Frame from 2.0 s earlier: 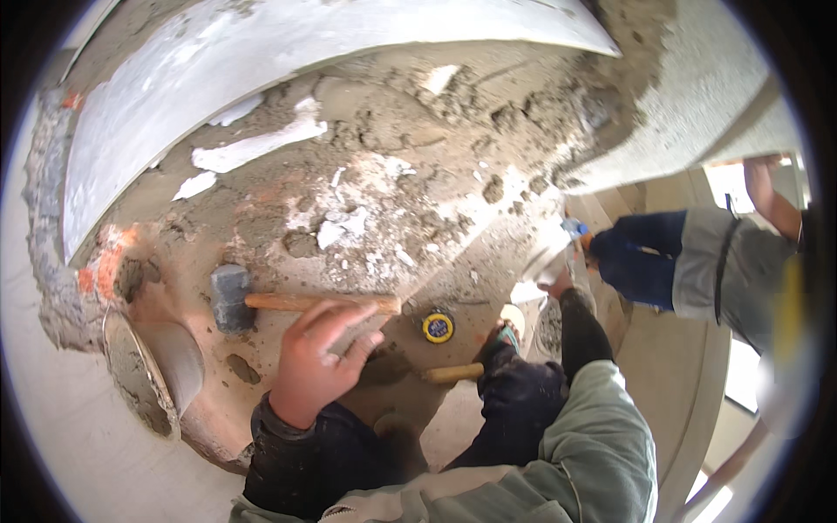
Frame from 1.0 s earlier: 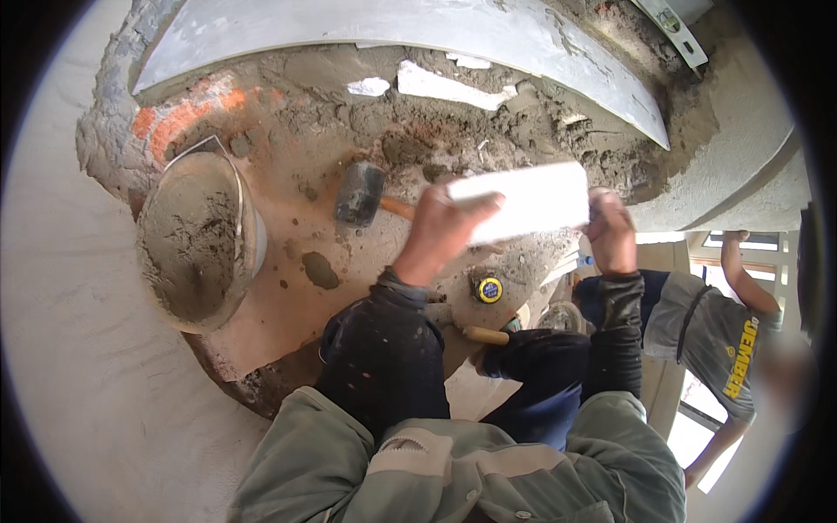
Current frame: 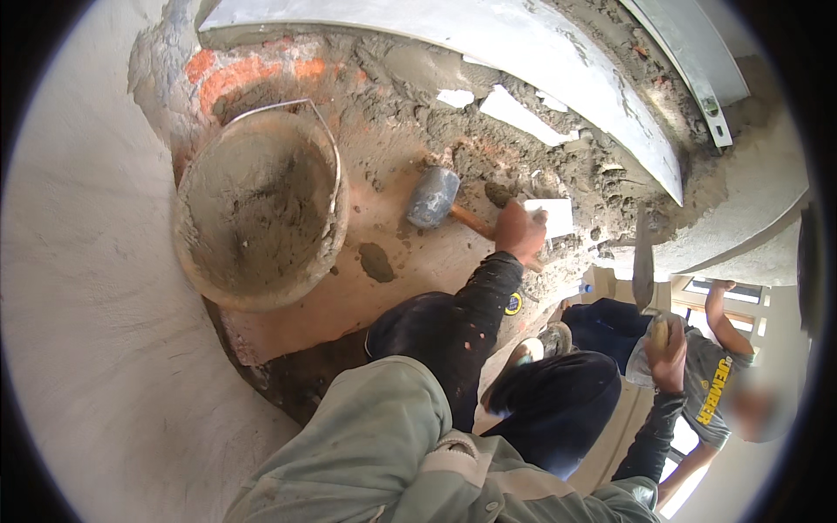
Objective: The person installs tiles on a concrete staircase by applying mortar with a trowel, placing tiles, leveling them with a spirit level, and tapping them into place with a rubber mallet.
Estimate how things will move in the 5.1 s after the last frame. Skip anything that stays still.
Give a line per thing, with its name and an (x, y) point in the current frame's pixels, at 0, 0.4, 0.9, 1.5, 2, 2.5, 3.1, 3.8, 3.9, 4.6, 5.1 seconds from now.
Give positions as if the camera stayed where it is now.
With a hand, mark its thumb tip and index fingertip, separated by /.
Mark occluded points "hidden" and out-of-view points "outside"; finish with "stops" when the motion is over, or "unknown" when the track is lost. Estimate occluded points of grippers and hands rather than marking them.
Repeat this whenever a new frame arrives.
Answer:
pointed steel trowel: (646, 281) (726, 263) (600, 223) (513, 193) (512, 193) (512, 193) (512, 193) (512, 193) (512, 193) (512, 193) (504, 192)
white tile piece: (549, 218) (541, 213) (516, 201) (430, 172) (395, 165) (385, 154) (398, 139) (376, 140) (377, 139) (367, 165) (370, 167)
white tile piece: hidden hidden (551, 212) (551, 212) (549, 214) (592, 149) (599, 152) stops
left hand: (544, 211)/(530, 213) (523, 207)/(512, 208) (516, 202)/(500, 200) (419, 166)/(409, 161) (381, 164)/(372, 163) (373, 150)/(363, 150) (380, 132)/(371, 133) (361, 135)/(352, 141) (362, 136)/(353, 141) (379, 179)/(360, 175) (401, 227)/(385, 195)
right hand: (652, 338)/(667, 323) (680, 317)/(681, 303) (585, 284)/(592, 278) (555, 238)/(557, 227) (551, 213)/(563, 208) (587, 153)/(607, 164) (578, 145)/(608, 161) (579, 152)/(608, 161) (578, 154)/(606, 161) (574, 145)/(610, 161) (520, 236)/(531, 226)

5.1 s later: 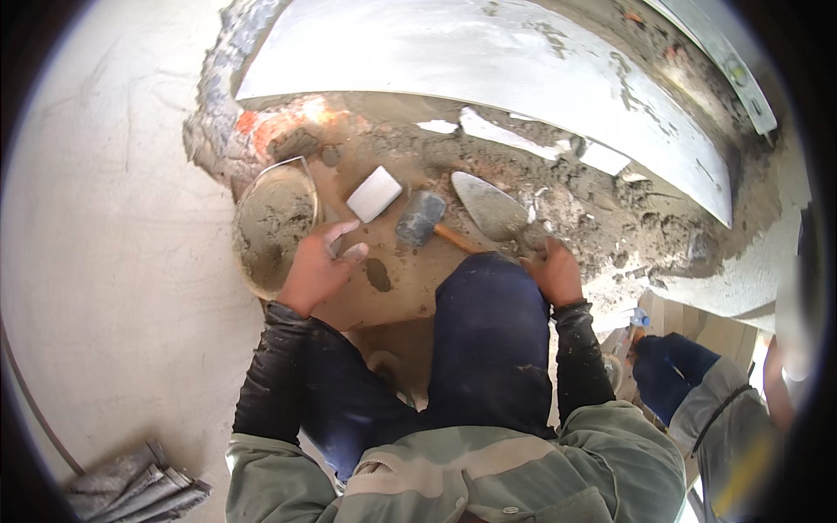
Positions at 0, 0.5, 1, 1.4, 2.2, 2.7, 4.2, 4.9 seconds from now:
pointed steel trowel: (498, 213) (506, 201) (300, 221) (267, 247) (294, 120) (329, 116) (364, 125) hidden
mortar bucket: (277, 228) (277, 228) (288, 268) (273, 276) (269, 276) (270, 275) (273, 277) (278, 274)
left hand: (362, 250)/(356, 224) (268, 268)/(275, 267) (274, 279)/(262, 282) (247, 280)/(250, 284) (244, 286)/(248, 288) stops
right hand: (522, 258)/(539, 249) (537, 245)/(550, 241) (365, 241)/(364, 223) (335, 251)/(335, 238) (304, 129)/(325, 135) (347, 133)/(366, 126) (388, 166)/(406, 146) (335, 152)/(341, 139)

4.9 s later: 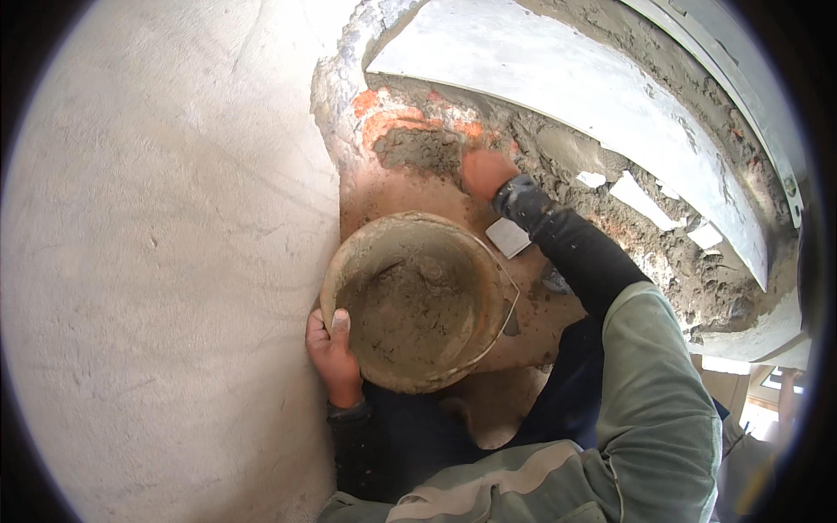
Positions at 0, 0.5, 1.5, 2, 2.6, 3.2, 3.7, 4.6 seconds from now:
pointed steel trowel: hidden hidden hidden (491, 236) (456, 323) (483, 293) (481, 191) (596, 169)
mortar bucket: (413, 302) (412, 302) (416, 300) (453, 302) (457, 288) (438, 286) (422, 284) (421, 286)
left hand: (340, 311)/(342, 307) (335, 309)/(338, 307) (335, 308)/(338, 302) (392, 291)/(378, 295) (410, 259)/(397, 268) (348, 269)/(367, 257) (325, 261)/(358, 250) (338, 259)/(348, 254)
right hand: (467, 172)/(471, 160) (453, 154)/(463, 151) (474, 161)/(477, 162) (560, 258)/(560, 247) (499, 344)/(512, 344) (538, 316)/(539, 295) (569, 218)/(566, 232) (614, 220)/(622, 204)

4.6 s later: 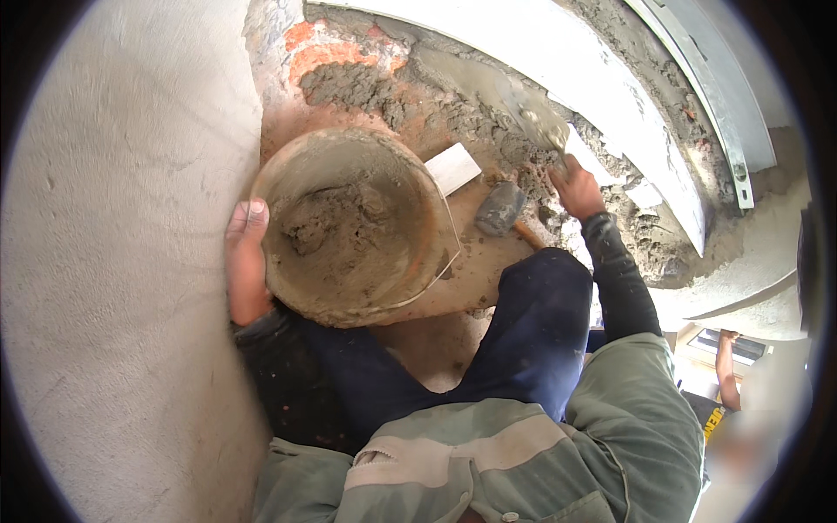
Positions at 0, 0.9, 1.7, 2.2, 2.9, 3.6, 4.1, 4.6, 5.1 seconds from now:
pointed steel trowel: (536, 120) (590, 219) (704, 343) (628, 282) (580, 295) hidden hidden hidden hidden
white tile piece: (452, 169) (441, 162) (585, 250) (578, 236) (571, 226) stops
white tile piece: hidden hidden hidden hidden (567, 312) (604, 244) (486, 98) (468, 84) (486, 80)
left hand: (260, 201)/(270, 196) (434, 187)/(423, 167) (571, 257)/(582, 227) (568, 252)/(578, 221) (579, 241)/(582, 213) (587, 240)/(584, 222) (480, 96)/(479, 94) (470, 94)/(458, 86) (497, 86)/(460, 72)
right hand: (552, 170)/(561, 156) (594, 282)/(605, 270) (658, 345)/(660, 334) (603, 323)/(605, 318) (557, 309)/(578, 312) (608, 263)/(617, 243) (526, 214)/(534, 198) (512, 229)/(517, 220) (511, 237)/(515, 225)

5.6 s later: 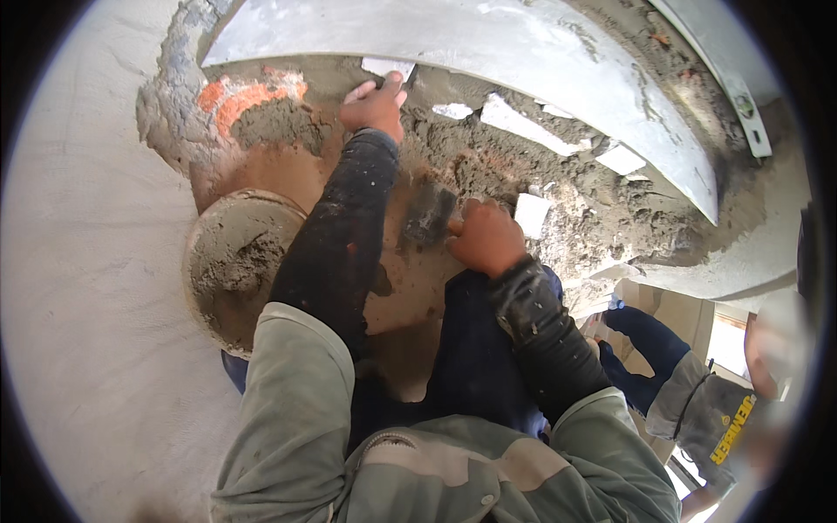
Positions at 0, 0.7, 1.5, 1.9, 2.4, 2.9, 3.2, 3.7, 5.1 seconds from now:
rubber mallet with wooden handle: (434, 218) (423, 259) (367, 207) (372, 208) (380, 218) (387, 250) (373, 228) (544, 248) (591, 284)
left hand: (395, 77)/(376, 80) (197, 229)/(188, 228) (203, 224)/(195, 225) (202, 221)/(196, 223) (204, 224)/(197, 224) (205, 223)/(198, 222) (203, 224)/(196, 223) (205, 233)/(194, 217) (236, 135)/(230, 118)
right hand: (457, 231)/(470, 225) (387, 245)/(398, 240) (352, 201)/(357, 196) (353, 197)/(358, 191) (357, 211)/(364, 205) (361, 213)/(370, 210) (342, 188)/(354, 185) (540, 251)/(552, 241) (586, 308)/(595, 302)

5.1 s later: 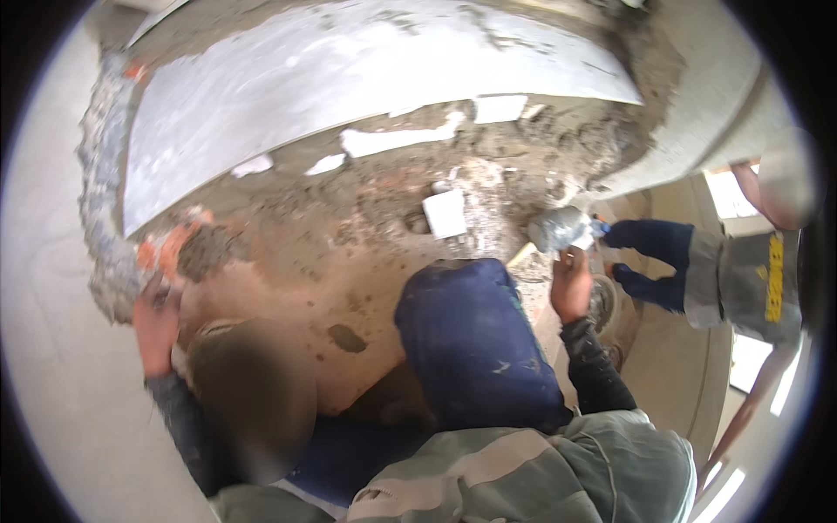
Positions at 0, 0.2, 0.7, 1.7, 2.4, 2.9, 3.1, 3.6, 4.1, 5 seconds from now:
rubber mallet with wooden handle: (560, 235) (573, 247) (556, 265) (569, 262) (558, 279) (564, 272) hidden hidden hidden hidden
pointed steel trowel: (523, 254) (523, 254) (523, 254) (523, 254) (523, 254) (561, 213) (587, 247) (304, 306) (305, 386) (279, 393)
mortar bucket: (251, 395) (251, 395) (251, 395) (251, 395) (251, 395) (246, 387) (251, 378) (267, 353) (270, 363) (252, 352)
left hand: (177, 280)/(167, 266) (185, 372)/(162, 351) (217, 432)/(199, 429) (189, 341)/(173, 325) (236, 422)/(212, 412) (234, 451)/(238, 432) (232, 435)/(234, 426) (228, 348)/(221, 347) (241, 355)/(234, 354) (221, 359)/(220, 359)
right hand: (563, 263)/(570, 251) (561, 263)/(575, 257) (544, 284)/(558, 279) (557, 281)/(576, 276) (555, 286)/(578, 276) (527, 228)/(535, 229) (555, 253)/(561, 253) (411, 296)/(402, 272) (350, 361)/(363, 345) (361, 370)/(376, 351)

